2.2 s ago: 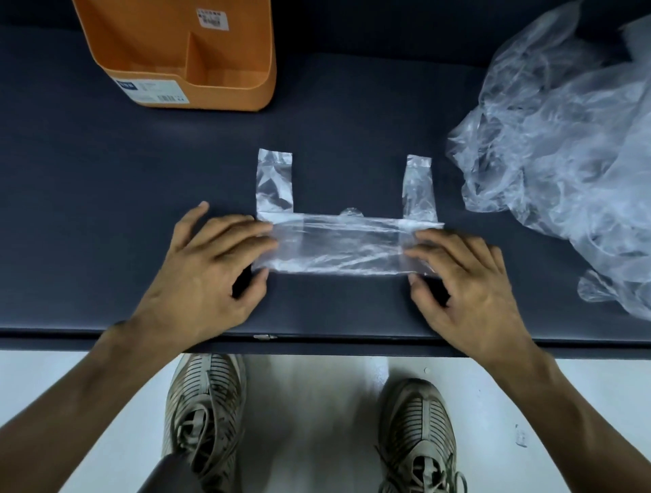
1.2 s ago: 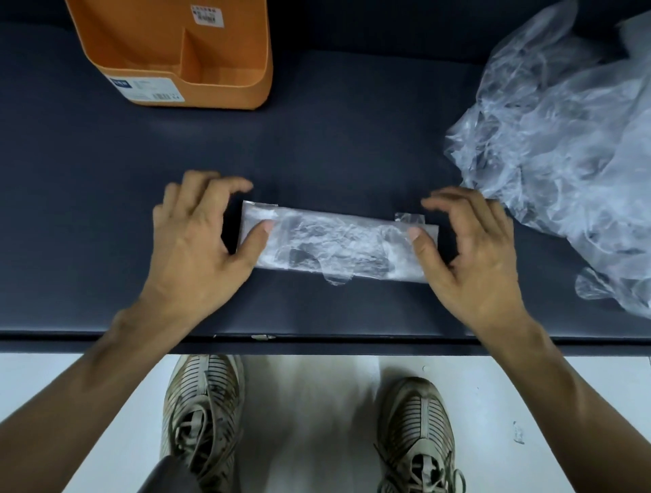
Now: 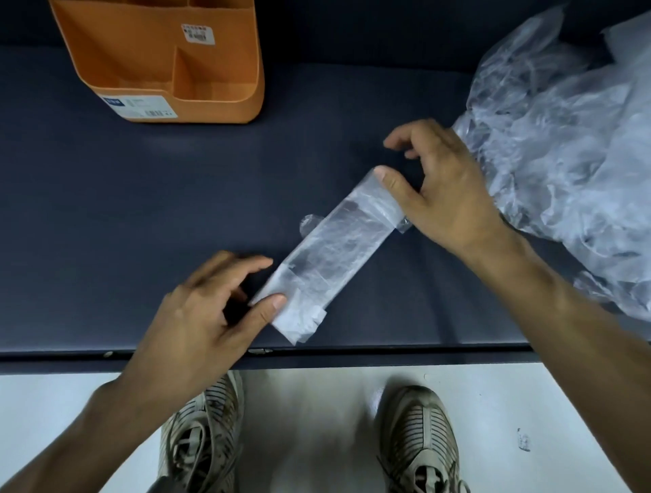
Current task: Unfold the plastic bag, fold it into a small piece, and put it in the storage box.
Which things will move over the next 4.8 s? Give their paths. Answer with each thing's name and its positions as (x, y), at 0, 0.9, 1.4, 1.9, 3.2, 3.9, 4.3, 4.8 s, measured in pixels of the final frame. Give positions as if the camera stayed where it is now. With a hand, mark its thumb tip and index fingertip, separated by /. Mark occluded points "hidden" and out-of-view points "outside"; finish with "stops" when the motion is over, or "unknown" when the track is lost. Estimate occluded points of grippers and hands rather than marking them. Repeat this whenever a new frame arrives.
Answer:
clear plastic bag: (331, 254) (335, 233) (331, 223) (329, 225) (324, 246) (322, 245) (322, 241) (327, 240)
left hand: (281, 298)/(272, 267) (315, 326)/(325, 281) (317, 284)/(320, 277) (318, 287)/(315, 254) (305, 285)/(306, 246) (316, 272)/(315, 235) (322, 294)/(311, 242) (307, 272)/(313, 249)
right hand: (383, 168)/(391, 148) (351, 317)/(351, 299) (359, 298)/(363, 273) (356, 254)/(361, 258) (349, 253)/(345, 233) (352, 284)/(340, 254) (353, 286)/(330, 251) (338, 276)/(339, 242)

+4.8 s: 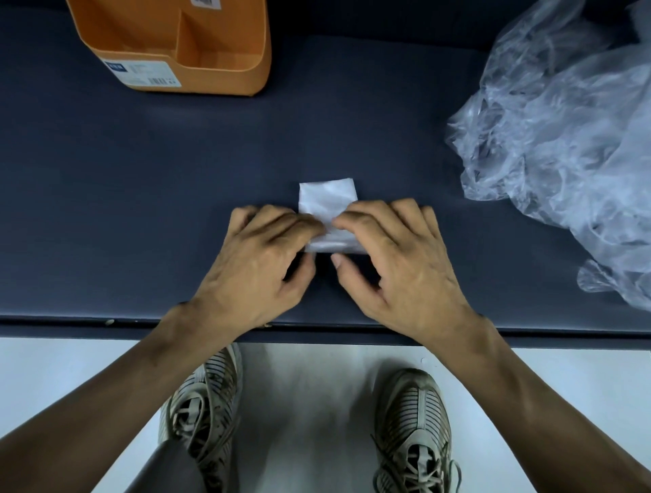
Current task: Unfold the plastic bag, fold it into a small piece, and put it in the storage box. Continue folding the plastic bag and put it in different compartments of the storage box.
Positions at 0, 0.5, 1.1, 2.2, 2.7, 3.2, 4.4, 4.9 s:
clear plastic bag: (330, 217) (339, 207) (350, 202) (287, 109) (264, 123) (181, 79) stops
orange storage box: (174, 35) (174, 35) (174, 35) (218, 81) (213, 86) (86, 52) (105, 54) (105, 54)
clear plastic bag: hidden hidden hidden hidden hidden hidden (388, 209) (375, 248)
left hand: (308, 249)/(315, 226) (325, 212)/(313, 179) (310, 187)/(307, 148) (273, 179)/(270, 126) (256, 183)/(258, 146) (184, 140)/(176, 95) (305, 117)/(286, 184) (338, 244)/(346, 178)
right hand: (339, 253)/(342, 220) (359, 209)/(353, 198) (359, 197)/(352, 195) (287, 113)/(297, 104) (306, 149)/(287, 105) (350, 193)/(327, 164) (460, 200)/(464, 211) (411, 207)/(390, 216)

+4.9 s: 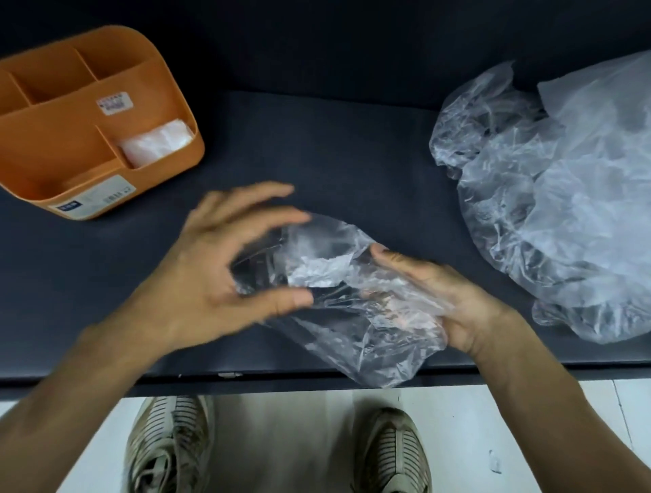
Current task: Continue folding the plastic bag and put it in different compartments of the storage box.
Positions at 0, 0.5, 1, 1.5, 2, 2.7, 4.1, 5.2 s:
clear plastic bag: (341, 297) (315, 277) (320, 274) (347, 318) (362, 310) (362, 308) (357, 276) (369, 272)
left hand: (304, 296)/(311, 233) (273, 228)/(281, 238) (244, 207)/(260, 215) (328, 205)/(344, 218) (237, 241)/(237, 229) (238, 230)/(240, 234) (237, 245)/(220, 206) (244, 252)/(258, 224)
right hand: (374, 255)/(355, 264) (403, 236)/(387, 214) (418, 234)/(419, 244) (319, 227)/(323, 232) (381, 214)/(378, 223) (391, 207)/(382, 220) (423, 196)/(418, 215) (429, 200)/(430, 215)

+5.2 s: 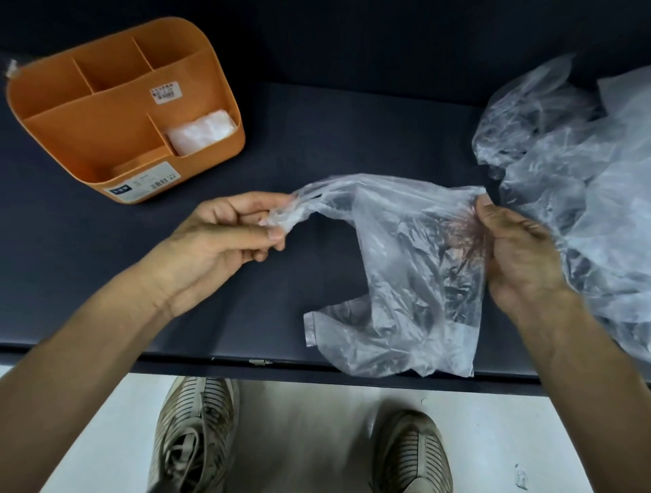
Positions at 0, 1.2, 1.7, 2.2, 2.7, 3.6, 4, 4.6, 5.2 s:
clear plastic bag: (407, 269) (393, 281) (397, 285) (400, 278) (395, 273) (391, 277) (404, 287) (402, 278) (418, 291)
left hand: (288, 240)/(299, 214) (256, 209)/(253, 209) (267, 236)/(273, 225) (251, 215)/(257, 206) (240, 198)/(235, 188) (251, 196)/(260, 186) (276, 234)/(278, 218) (265, 214)/(271, 207) (267, 258)/(263, 275)
right hand: (471, 199)/(471, 215) (466, 202)/(466, 220) (475, 202)/(457, 203) (479, 202)/(472, 209) (476, 198)/(466, 213) (473, 202)/(469, 217) (479, 202)/(470, 213) (479, 203)/(471, 211) (488, 202)/(484, 208)

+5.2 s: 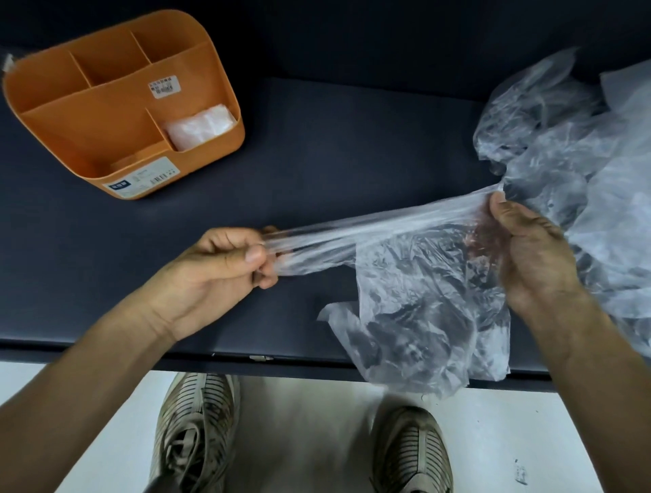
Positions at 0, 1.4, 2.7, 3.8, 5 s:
clear plastic bag: (419, 287) (409, 285) (378, 279) (385, 269) (405, 287)
left hand: (268, 253)/(263, 271) (261, 216)/(240, 218) (226, 189)/(204, 197) (312, 205)/(305, 228) (307, 280)/(304, 250)
right hand: (489, 197)/(485, 203) (483, 205)/(475, 208) (473, 225)/(474, 227) (474, 191)/(452, 212) (479, 205)/(466, 223)

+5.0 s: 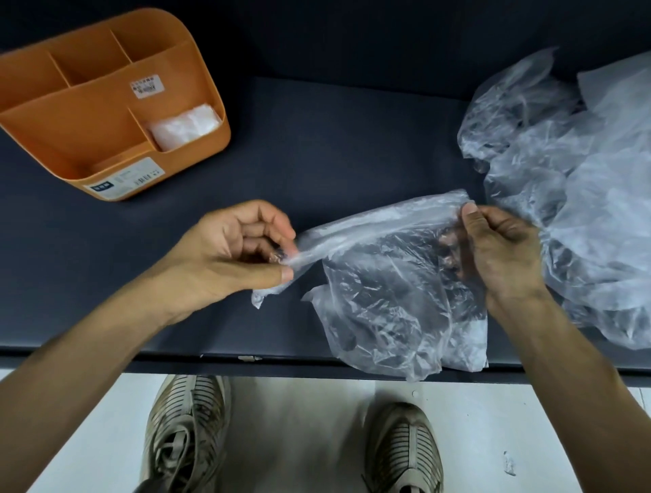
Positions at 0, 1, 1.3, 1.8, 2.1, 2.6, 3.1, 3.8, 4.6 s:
clear plastic bag: (392, 285) (396, 275) (380, 249) (379, 250) (379, 231) (367, 230) (326, 296) (264, 220) (265, 220)
left hand: (293, 279)/(290, 250) (270, 236)/(275, 207) (298, 258)/(304, 251) (299, 252)/(300, 261) (216, 241)/(220, 239) (262, 271)/(259, 258) (274, 267)/(278, 249) (294, 301)/(288, 263) (281, 309)/(272, 256)
right hand: (463, 203)/(451, 220) (467, 201)/(462, 212) (484, 194)/(482, 197) (440, 301)/(450, 305) (449, 293)/(456, 296) (413, 308)/(418, 301) (399, 317)/(394, 311) (383, 306)/(375, 296) (413, 216)/(434, 216)

